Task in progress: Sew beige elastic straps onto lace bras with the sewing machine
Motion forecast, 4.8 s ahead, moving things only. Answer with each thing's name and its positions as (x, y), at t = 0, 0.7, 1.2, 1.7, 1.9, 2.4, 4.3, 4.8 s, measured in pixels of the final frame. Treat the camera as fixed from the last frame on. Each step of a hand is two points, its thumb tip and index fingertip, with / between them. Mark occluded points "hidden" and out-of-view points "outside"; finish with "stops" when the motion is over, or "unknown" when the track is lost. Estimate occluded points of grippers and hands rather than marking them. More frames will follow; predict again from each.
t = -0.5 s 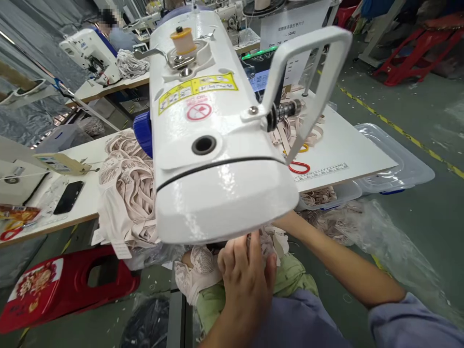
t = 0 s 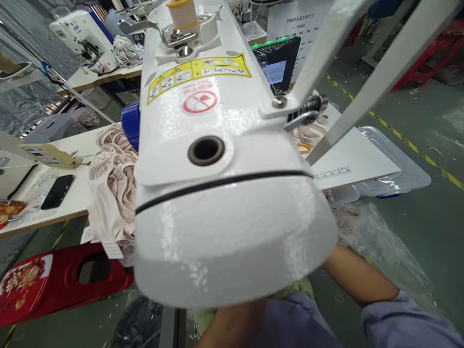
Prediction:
beige lace bra: (262, 251) (254, 252) (253, 254) (257, 253) (257, 256) (286, 263) hidden hidden
left hand: (262, 257)/(256, 231) (220, 238)/(223, 239) (228, 235)/(226, 241) (231, 233)/(224, 240) (235, 236)/(230, 237) (267, 284)/(254, 288) unknown

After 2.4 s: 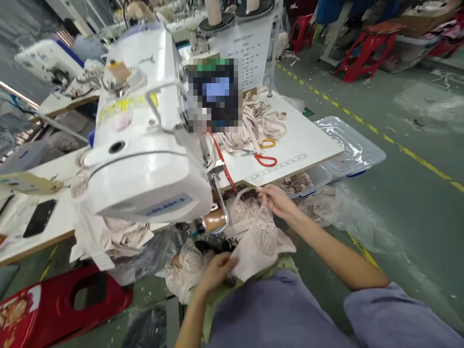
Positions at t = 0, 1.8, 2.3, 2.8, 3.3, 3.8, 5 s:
beige lace bra: (255, 237) hidden hidden (233, 233) (229, 254) (229, 255) (225, 238)

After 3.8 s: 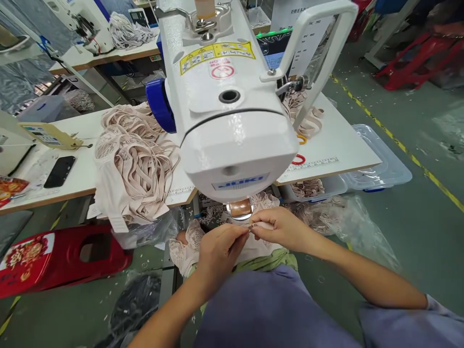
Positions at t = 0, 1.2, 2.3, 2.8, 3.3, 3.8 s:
beige lace bra: (255, 246) (252, 228) (258, 221) (267, 223) (265, 223) (254, 216)
left hand: (246, 234)/(250, 233) (229, 220)/(239, 211) (237, 214)/(241, 205) (236, 214)/(243, 205) (234, 214)/(239, 207) (229, 214)/(228, 217)
right hand: (253, 229)/(251, 236) (247, 204)/(253, 213) (251, 198)/(238, 191) (249, 195)/(237, 189) (247, 195)/(235, 188) (252, 201)/(251, 197)

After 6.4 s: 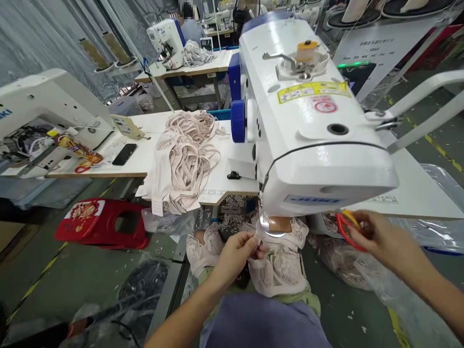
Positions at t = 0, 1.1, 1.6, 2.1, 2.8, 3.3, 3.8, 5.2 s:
beige lace bra: (279, 267) (272, 270) (276, 262) (274, 262) (302, 252) (314, 251) hidden (313, 246)
red and yellow scissors: (350, 228) (287, 268) (300, 269) hidden hidden hidden hidden (343, 185)
left hand: (263, 235)/(263, 245) (263, 238)/(261, 249) (252, 234)/(254, 241) (245, 235)/(252, 235) (284, 238)/(280, 230) (272, 229)/(272, 222) stops
right hand: (343, 224)/(345, 218) (288, 280)/(283, 261) (304, 276)/(297, 264) (323, 208)/(323, 209) (292, 213)/(296, 216) unknown

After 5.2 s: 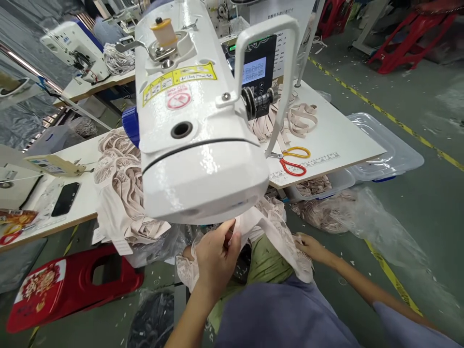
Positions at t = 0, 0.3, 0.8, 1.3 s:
beige lace bra: (276, 230) (295, 231) (274, 278) (263, 268)
left hand: (234, 230)/(234, 221) (239, 261)/(248, 257) (282, 256)/(269, 271) (254, 243)/(244, 259)

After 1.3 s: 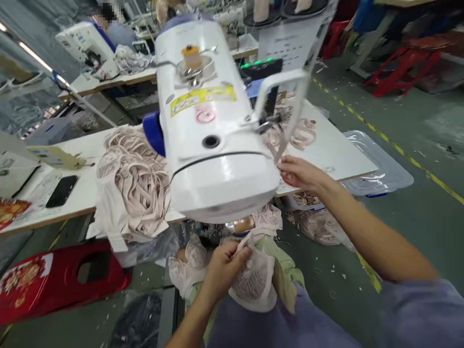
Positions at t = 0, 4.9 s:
beige lace bra: (257, 274) (267, 253)
red and yellow scissors: (288, 177) (288, 165)
left hand: (251, 248)/(240, 264) (250, 240)/(246, 217)

